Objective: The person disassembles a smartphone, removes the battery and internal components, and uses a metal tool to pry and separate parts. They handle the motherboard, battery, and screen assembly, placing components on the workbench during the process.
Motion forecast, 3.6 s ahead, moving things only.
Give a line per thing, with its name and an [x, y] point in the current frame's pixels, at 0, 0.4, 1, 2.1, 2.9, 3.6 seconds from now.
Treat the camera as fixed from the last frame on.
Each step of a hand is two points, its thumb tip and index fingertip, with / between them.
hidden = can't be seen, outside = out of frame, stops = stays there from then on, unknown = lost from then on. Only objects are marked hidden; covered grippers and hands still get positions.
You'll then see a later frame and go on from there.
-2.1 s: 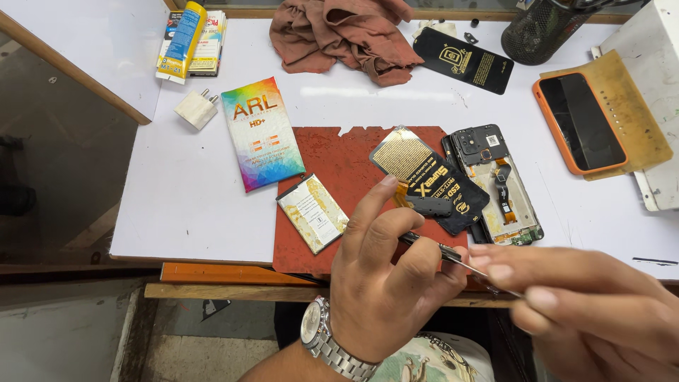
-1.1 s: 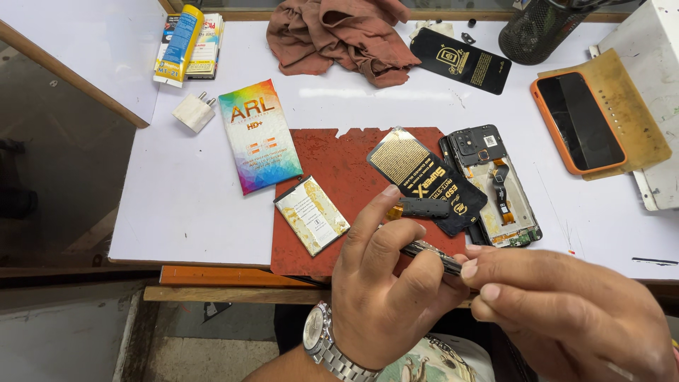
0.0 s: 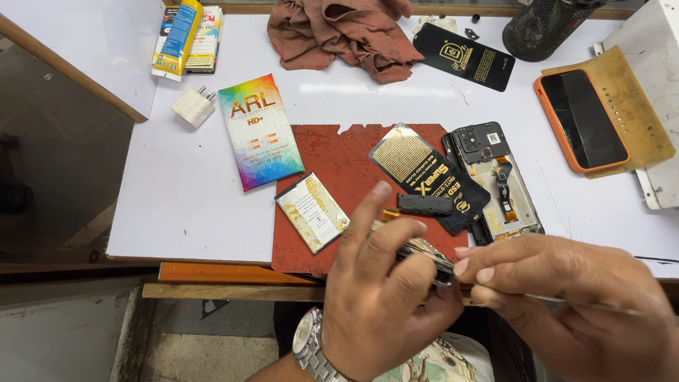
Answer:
thin metal pry tool: [546, 299] [508, 289] [428, 276] [451, 253] hidden hidden
phone screen and frame assembly: [422, 258] [364, 215] [343, 216] [348, 229] [406, 290] outside
left hand: [450, 276]/[422, 264] [387, 231]/[340, 222] [363, 225]/[315, 222] [380, 250]/[334, 232] [369, 294]/[356, 247] [344, 271]/[340, 250]
right hand: [483, 296]/[488, 280] [476, 285]/[495, 266] [416, 280]/[428, 274] [415, 259]/[416, 249] [436, 341]/[400, 252] outside

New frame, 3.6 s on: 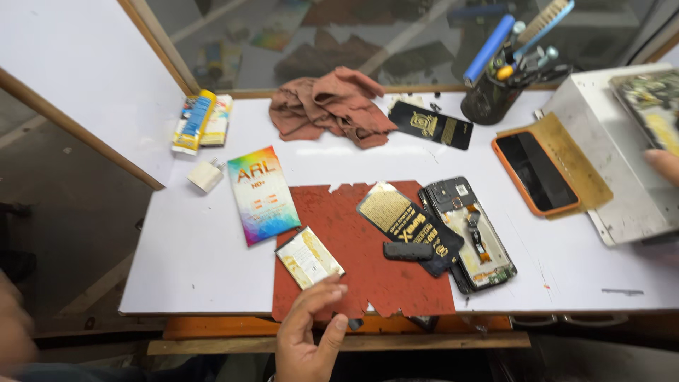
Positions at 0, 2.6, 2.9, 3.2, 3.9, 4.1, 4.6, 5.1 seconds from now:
phone screen and frame assembly: [654, 108] outside [640, 97] stops
clear zip plastic bag: hidden outside [388, 192] [388, 239] [390, 229] [395, 228] [401, 229] [422, 311]
right hand: [619, 154]/[642, 126] [630, 135]/[664, 118] [536, 240]/[539, 217] [423, 281]/[411, 267] [433, 276]/[415, 265] [433, 275]/[415, 264] [435, 277]/[418, 262] [438, 279]/[425, 256]

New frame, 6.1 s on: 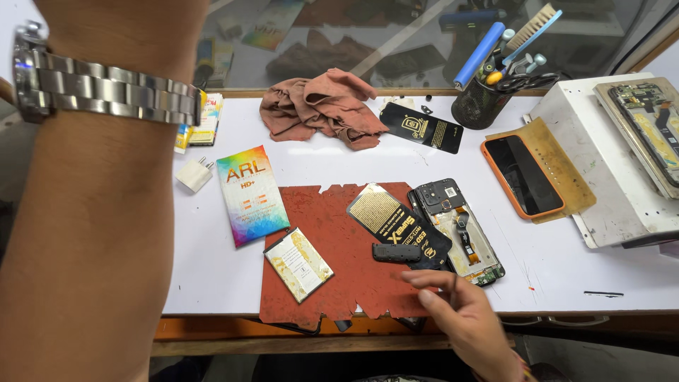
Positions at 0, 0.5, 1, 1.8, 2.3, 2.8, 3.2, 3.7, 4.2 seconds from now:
thin metal pry tool: [535, 281] [586, 281] hidden hidden [442, 298] [424, 306] [430, 302] [427, 307] [425, 312]
small black speaker module: [397, 253] [397, 253] [395, 253] [388, 277] stops
right hand: [429, 293]/[416, 285] [541, 269]/[534, 251] [415, 275]/[416, 255] [441, 265]/[420, 266] [428, 290]/[436, 293] [400, 298]/[410, 299] [405, 295]/[418, 299] [399, 297]/[413, 301] [399, 296]/[413, 303]

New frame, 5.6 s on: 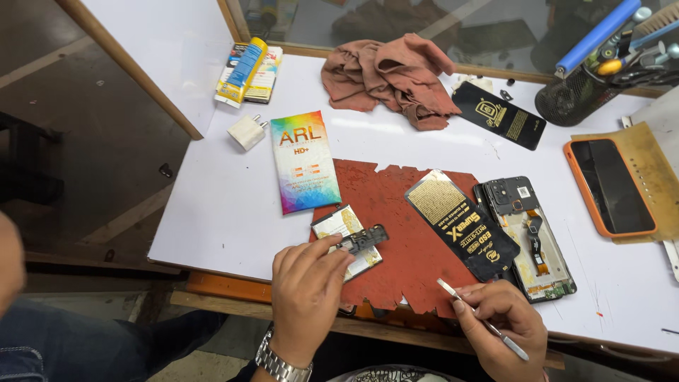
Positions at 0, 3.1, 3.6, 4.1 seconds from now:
left hand: [348, 262]/[346, 254] [339, 249]/[338, 240] stops

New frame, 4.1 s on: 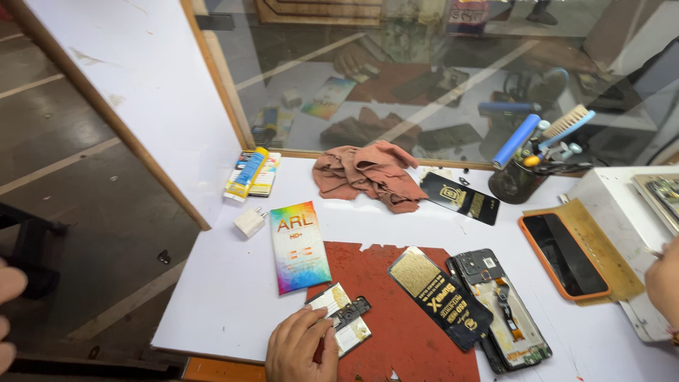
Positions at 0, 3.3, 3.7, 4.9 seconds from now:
phone screen and frame assembly: [662, 197] hidden [517, 315] outside
left hand: [330, 333]/[329, 324] [338, 339]/[336, 332] [394, 381]/[388, 353] outside

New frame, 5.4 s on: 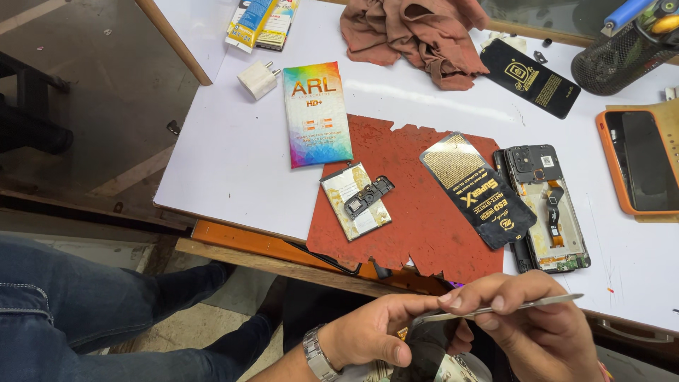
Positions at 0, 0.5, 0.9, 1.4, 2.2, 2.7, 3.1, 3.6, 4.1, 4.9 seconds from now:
thin metal pry tool: [499, 309] [502, 318] [512, 335] [500, 330] [483, 310] [482, 314] [488, 316] [493, 290] [481, 298] [501, 374]
phone screen and frame assembly: [424, 348] [422, 352] [423, 351] [422, 354] [431, 360] [436, 365] [443, 358] [422, 350] [425, 354] [416, 363]
left hand: [403, 347]/[461, 317] [400, 351]/[460, 317] [398, 351]/[460, 318] [388, 355]/[456, 323] [396, 365]/[464, 334] [409, 375]/[466, 326] [422, 369]/[460, 300] [408, 324]/[437, 273] [408, 334]/[437, 297] [420, 324]/[418, 327]
right hand: [490, 315]/[501, 304] [493, 323]/[505, 317] [500, 346]/[504, 339] [482, 332]/[504, 333] [478, 318]/[489, 307] [482, 311]/[490, 305] [491, 310]/[494, 301] [489, 297]/[492, 292] [466, 310]/[472, 302] [468, 358]/[487, 361]

